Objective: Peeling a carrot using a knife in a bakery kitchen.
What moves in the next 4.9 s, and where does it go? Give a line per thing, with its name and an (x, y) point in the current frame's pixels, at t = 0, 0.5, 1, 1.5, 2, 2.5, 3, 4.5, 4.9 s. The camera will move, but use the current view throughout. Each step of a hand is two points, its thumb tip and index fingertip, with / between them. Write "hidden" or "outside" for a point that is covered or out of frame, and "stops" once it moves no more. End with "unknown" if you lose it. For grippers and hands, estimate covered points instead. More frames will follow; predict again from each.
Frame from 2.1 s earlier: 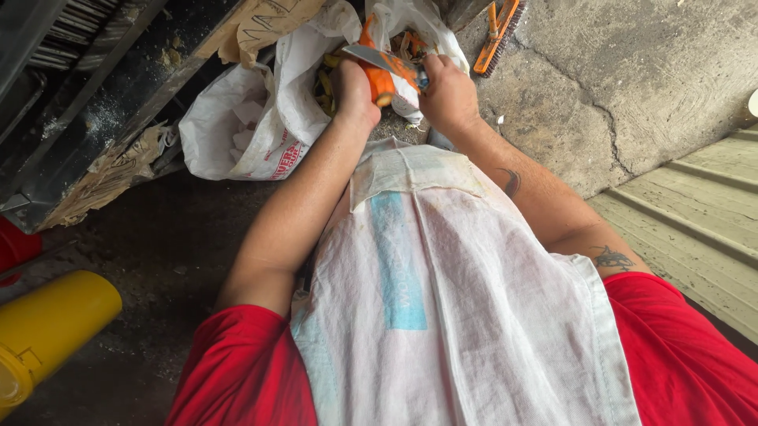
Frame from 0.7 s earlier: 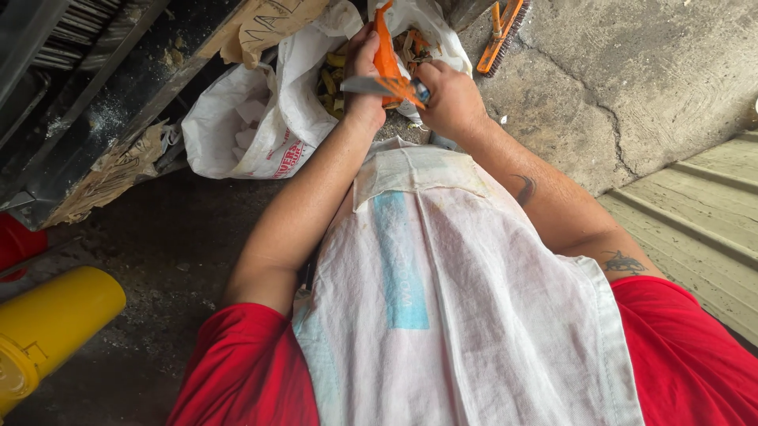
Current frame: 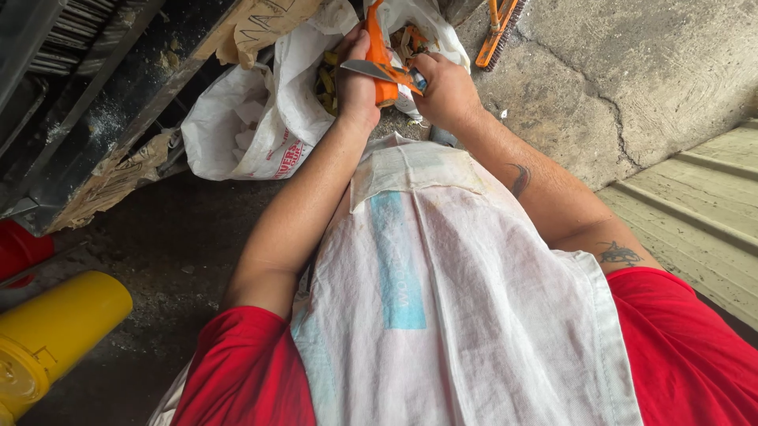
kitchen knife with blue-and-white handle: (388, 75) (389, 66) (390, 61) (396, 57) (446, 77) (377, 96) (380, 94) (386, 82) (382, 82)
bright orange peeled carrot: (380, 63) (384, 67) (388, 71) (389, 77) (386, 82) (373, 60) (371, 57) (379, 65) (382, 67)
left hand: (365, 38)/(370, 22) (367, 43)/(374, 25) (372, 50)/(381, 34) (373, 52)/(383, 41) (371, 58)/(388, 46) (362, 36)/(375, 43) (359, 38)/(371, 43) (364, 40)/(370, 24) (368, 44)/(374, 26)
right hand: (414, 95)/(414, 67) (415, 89)/(418, 68) (417, 80)/(420, 61) (417, 72)/(418, 55) (454, 98)/(453, 92) (410, 108)/(409, 81) (411, 97)/(410, 75) (419, 99)/(418, 76) (409, 98)/(409, 74)

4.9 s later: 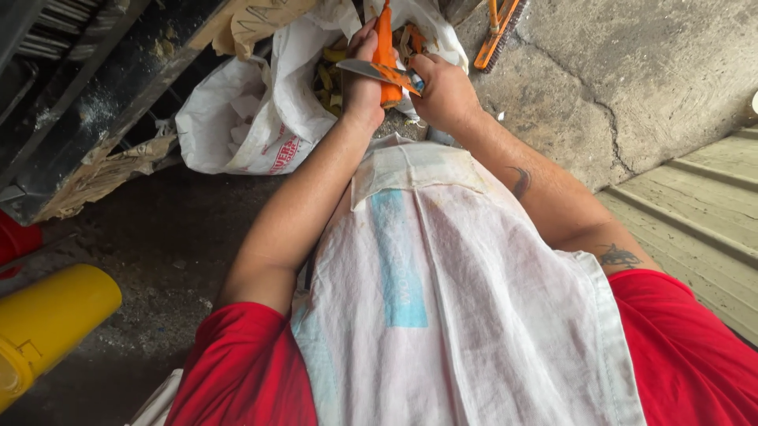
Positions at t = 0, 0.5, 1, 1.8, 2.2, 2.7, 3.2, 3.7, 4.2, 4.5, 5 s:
kitchen knife with blue-and-white handle: (386, 75) (387, 76) (391, 73) (387, 70) (388, 50) (439, 44) (448, 20) (453, 13) (376, 85) (377, 87) (390, 74)
bright orange peeled carrot: (386, 59) (385, 59) (386, 62) (391, 60) (394, 67) (395, 69) (402, 52) (389, 70) (379, 47) stops
left hand: (373, 35)/(379, 18) (371, 38)/(380, 19) (370, 37)/(378, 17) (371, 40)/(381, 23) (379, 47)/(388, 34) (379, 47)/(390, 33) (405, 58)/(397, 31) (382, 48)/(395, 34) (360, 18)/(379, 25) (358, 18)/(378, 28) (361, 18)/(376, 16)
right hand: (413, 91)/(413, 67) (414, 95)/(417, 73) (415, 93)/(420, 70) (417, 84)/(418, 61) (416, 72)/(419, 51) (437, 70)/(441, 59) (420, 37)/(423, 28) (441, 43)/(451, 13) (404, 94)/(416, 71) (402, 95)/(417, 72) (416, 85)/(426, 70)

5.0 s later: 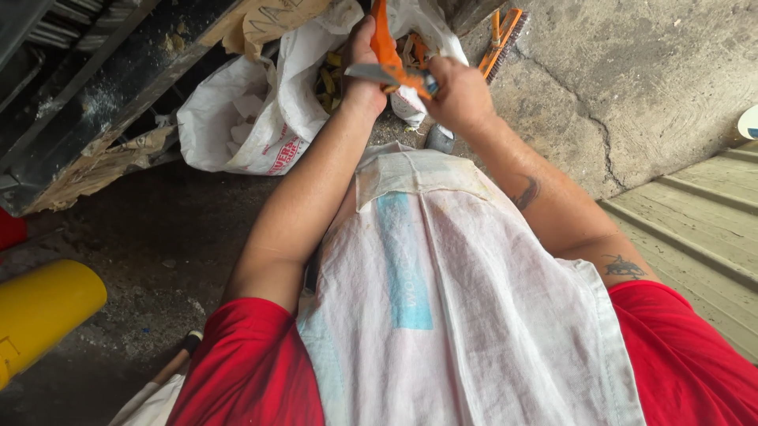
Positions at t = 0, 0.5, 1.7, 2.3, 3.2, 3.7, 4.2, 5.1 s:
kitchen knife with blue-and-white handle: (394, 77) (392, 76) (399, 54) (420, 77) (396, 85) (382, 90) (413, 57) (386, 88)
bright orange peeled carrot: (385, 47) (387, 49) (395, 56) (388, 62) (390, 64) (384, 54) (387, 61) (387, 51)
left hand: (368, 21)/(382, 20) (371, 22)/(380, 11) (375, 33)/(389, 35) (373, 39)/(388, 37) (377, 40)/(399, 47) (367, 27)/(386, 34) stops
right hand: (419, 89)/(430, 74) (416, 95)/(429, 74) (424, 78)/(432, 54) (426, 95)/(440, 90) (459, 116)/(468, 122) (416, 105)/(422, 81) (434, 81)/(443, 60) (412, 101)/(419, 77)

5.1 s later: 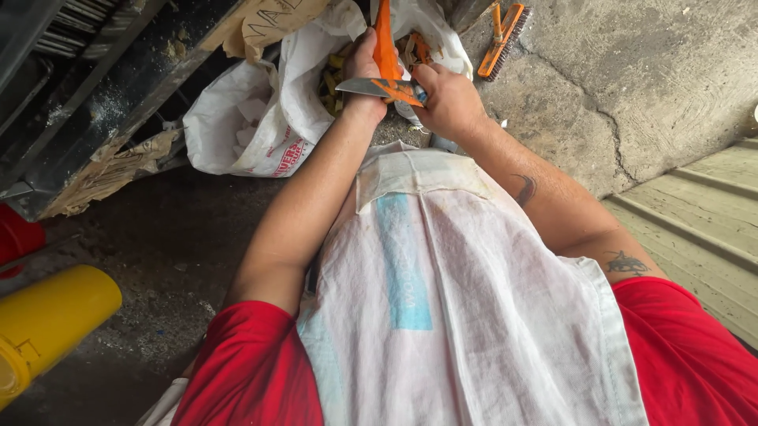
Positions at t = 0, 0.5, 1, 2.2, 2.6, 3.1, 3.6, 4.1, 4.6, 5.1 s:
kitchen knife with blue-and-white handle: (385, 89) (406, 59) (402, 62) (391, 83) (395, 73) (393, 70) (387, 73) (384, 71) (385, 73) (387, 63)
bright orange peeled carrot: (386, 52) (385, 55) (391, 60) (382, 54) (389, 53) (395, 60) (394, 68) (391, 67) (392, 70) (392, 74)
left hand: (368, 29)/(387, 38) (366, 32)/(386, 39) (373, 32)/(393, 40) (366, 25)/(383, 34) (372, 31)/(391, 39) (380, 34)/(400, 40) (382, 42)/(400, 52) (374, 45)/(390, 48) (374, 50)/(388, 51) (380, 58)/(397, 63)
right hand: (412, 101)/(417, 77) (426, 91)/(431, 64) (425, 87)/(433, 67) (419, 97)/(423, 70) (417, 92)/(427, 72) (418, 86)/(429, 66) (419, 85)/(427, 64) (417, 84)/(423, 60) (416, 89)/(418, 65) (419, 76)/(426, 54)

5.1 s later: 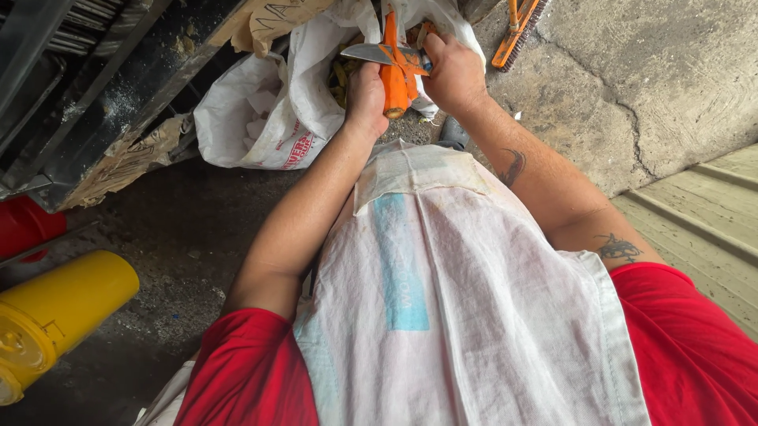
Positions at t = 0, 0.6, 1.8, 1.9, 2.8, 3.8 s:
kitchen knife with blue-and-white handle: (388, 57) (403, 31) (404, 46) (421, 35) (381, 91) (524, 253)
bright orange peeled carrot: (393, 67) (394, 77) (378, 75) (374, 77) (371, 68) (498, 241)
left hand: (381, 51)/(399, 56) (381, 51)/(396, 54) (362, 51)/(381, 50) (359, 53)/(380, 57) (348, 48)/(369, 45) (488, 256)/(504, 226)
right hand: (422, 70)/(428, 47) (421, 50)/(428, 34) (388, 89)/(399, 64) (394, 75)/(399, 64) (414, 107)/(421, 81) (516, 270)/(526, 249)

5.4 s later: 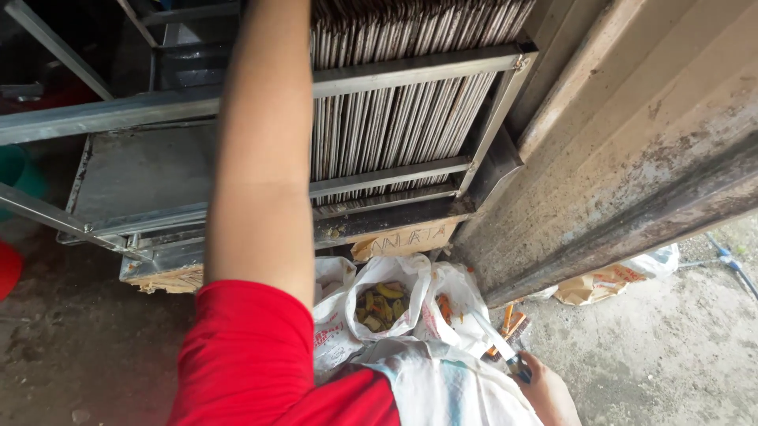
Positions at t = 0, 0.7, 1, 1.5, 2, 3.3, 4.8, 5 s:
kitchen knife with blue-and-white handle: (502, 348) (421, 187) (400, 190) (402, 171) (425, 169) (372, 189) (374, 200) (413, 197)
darker unpeeled carrot: hidden (374, 178) (370, 187) (374, 185) (365, 176) (371, 159) (376, 153) (370, 153)
right hand: (513, 375)/(521, 353) (435, 218)/(446, 198) (405, 214)/(414, 194) (412, 191)/(419, 174) (414, 180)/(405, 182) (403, 206)/(417, 191) (403, 214)/(415, 196) (405, 217)/(422, 191)

